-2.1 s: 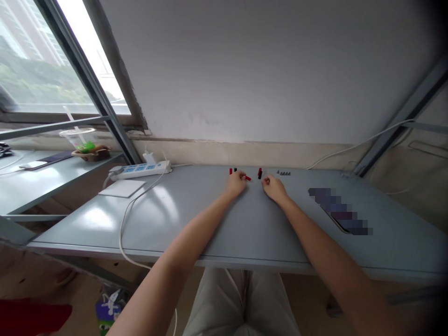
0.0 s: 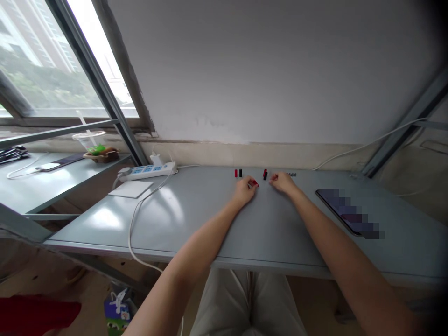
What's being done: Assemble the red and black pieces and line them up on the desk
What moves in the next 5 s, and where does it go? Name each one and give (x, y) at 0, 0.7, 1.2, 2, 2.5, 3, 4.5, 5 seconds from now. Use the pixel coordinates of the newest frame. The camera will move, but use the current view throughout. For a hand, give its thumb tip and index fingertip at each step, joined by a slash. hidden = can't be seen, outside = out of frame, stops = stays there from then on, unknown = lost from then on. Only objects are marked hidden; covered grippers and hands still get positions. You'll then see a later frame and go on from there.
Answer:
small red piece: (254, 183) (260, 182) (263, 176) stops
small black piece: (241, 173) (241, 173) (241, 173) (241, 173) (243, 175) (246, 178) (254, 181) (255, 180)
left hand: (256, 186)/(257, 185) (262, 183)/(262, 182) (263, 179)/(264, 179) (259, 183)/(258, 179) (244, 182)/(239, 165) (243, 179)/(244, 176) (250, 179)/(251, 180) (257, 181)/(253, 179)
right hand: (271, 183)/(271, 183) (269, 183)/(271, 183) (269, 182)/(270, 183) (269, 182)/(270, 182) (269, 182)/(271, 182) (272, 185)/(274, 187) (259, 184)/(260, 185) (260, 186)/(260, 185)

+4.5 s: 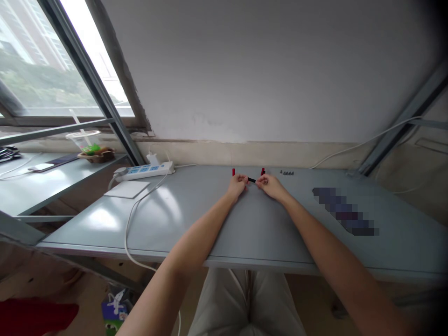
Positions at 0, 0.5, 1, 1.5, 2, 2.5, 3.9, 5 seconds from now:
small black piece: (251, 180) (253, 179) (252, 178) (253, 183) (260, 180) (263, 179) stops
small red piece: (233, 172) (233, 172) (233, 172) (233, 172) (233, 172) (233, 172) (238, 177) (248, 178)
left hand: (247, 178)/(249, 179) (254, 180)/(250, 178) (252, 178)/(249, 178) (254, 185)/(253, 183) (261, 182)/(259, 181) (264, 184)/(263, 184) (235, 177)/(238, 179) (247, 174)/(249, 178)
right hand: (257, 183)/(258, 184) (257, 185)/(258, 184) (261, 187)/(261, 185) (270, 185)/(271, 185) (269, 184)/(271, 185) (268, 184)/(269, 184) (269, 186)/(272, 185) (254, 181)/(254, 180)

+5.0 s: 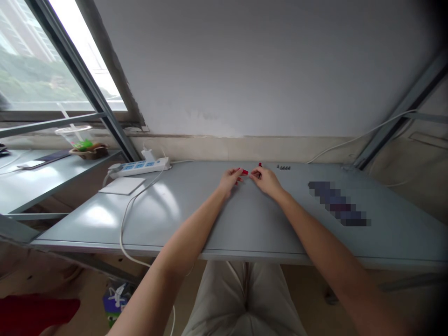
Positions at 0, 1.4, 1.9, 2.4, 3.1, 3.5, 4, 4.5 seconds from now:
small red piece: (244, 173) (258, 177) (259, 177) (257, 178) (257, 174) stops
left hand: (244, 169)/(246, 173) (261, 181)/(257, 181) (262, 182)/(257, 175) (257, 181)/(260, 178) (254, 174)/(254, 173) (255, 175)/(255, 174) (259, 177)/(259, 176) (258, 174)/(256, 171)
right hand: (250, 176)/(250, 175) (266, 182)/(268, 181) (266, 182)/(267, 181) (266, 182)/(268, 181) (269, 180)/(268, 178) (269, 180)/(268, 178) (267, 178)/(266, 175) (261, 178)/(260, 176)

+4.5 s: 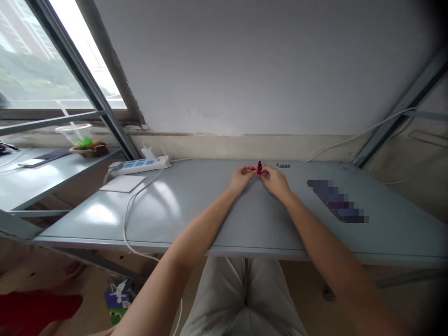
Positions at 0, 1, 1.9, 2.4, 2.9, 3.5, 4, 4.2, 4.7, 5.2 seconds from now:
small red piece: (259, 172) (227, 167) stops
left hand: (257, 172)/(255, 169) (228, 173)/(227, 173) (245, 171)/(242, 160) (257, 179)/(259, 172) (252, 177)/(253, 177) stops
right hand: (260, 176)/(259, 174) (260, 177)/(257, 174) (267, 179)/(271, 178) (265, 177)/(268, 176) (266, 176)/(268, 176) (270, 177)/(270, 176) (271, 178)/(271, 176) (272, 178)/(271, 176) (271, 178)/(270, 176) (264, 179)/(262, 174)

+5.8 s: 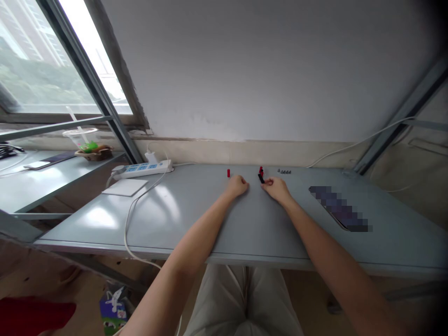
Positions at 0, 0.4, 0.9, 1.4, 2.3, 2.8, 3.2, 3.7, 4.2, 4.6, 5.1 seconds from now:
small red piece: (261, 174) (261, 174) (261, 174) (261, 174) (261, 176) (254, 179) (250, 180) (250, 182) (251, 181) (256, 180) (255, 181)
small black piece: (261, 179) (242, 175) (234, 173) stops
left hand: (248, 185)/(247, 186) (231, 179)/(223, 175) (230, 179)/(229, 179) (231, 179)/(228, 180) (261, 182)/(264, 171) (251, 181)/(251, 180) (247, 183)/(246, 182) (247, 184)/(246, 183) (247, 182)/(247, 183) (252, 183)/(251, 182) (251, 183)/(251, 181)
right hand: (263, 186)/(263, 184) (241, 182)/(241, 181) (234, 179)/(234, 178) (233, 179)/(235, 178) (267, 187)/(266, 182) (264, 186)/(264, 181) (262, 185)/(263, 181) (262, 187)/(260, 186) (268, 178)/(265, 178) (265, 178)/(262, 179) (261, 180)/(260, 181)

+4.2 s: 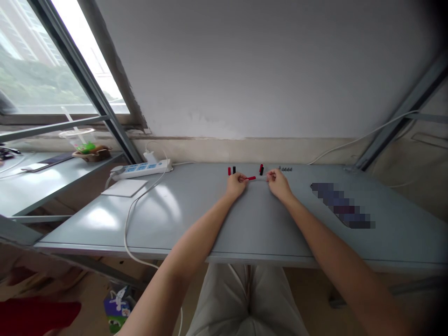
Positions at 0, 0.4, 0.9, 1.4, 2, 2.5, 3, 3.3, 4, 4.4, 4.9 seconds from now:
small red piece: (251, 178) (256, 178) (256, 179) (257, 183) (254, 177) (240, 171) stops
small black piece: (261, 172) (261, 172) (261, 172) (261, 172) (261, 172) (261, 172) (261, 172) (261, 172) (261, 172) (258, 174) (254, 177)
left hand: (248, 180)/(247, 180) (253, 181)/(252, 180) (252, 180)/(252, 179) (254, 179)/(253, 178) (231, 164)/(234, 167) (225, 166)/(227, 168) (226, 168)/(228, 169) (230, 167)/(233, 169) (259, 183)/(261, 167) (261, 175)/(263, 169) (252, 179)/(251, 178)
right hand: (269, 175)/(266, 175) (265, 175)/(263, 176) (262, 178)/(260, 179) (258, 187)/(256, 185) (253, 183)/(253, 181) (240, 177)/(239, 176) (239, 176)/(239, 176) (245, 182)/(244, 176) (266, 182)/(264, 178) (264, 181)/(262, 177) (263, 179)/(263, 175)

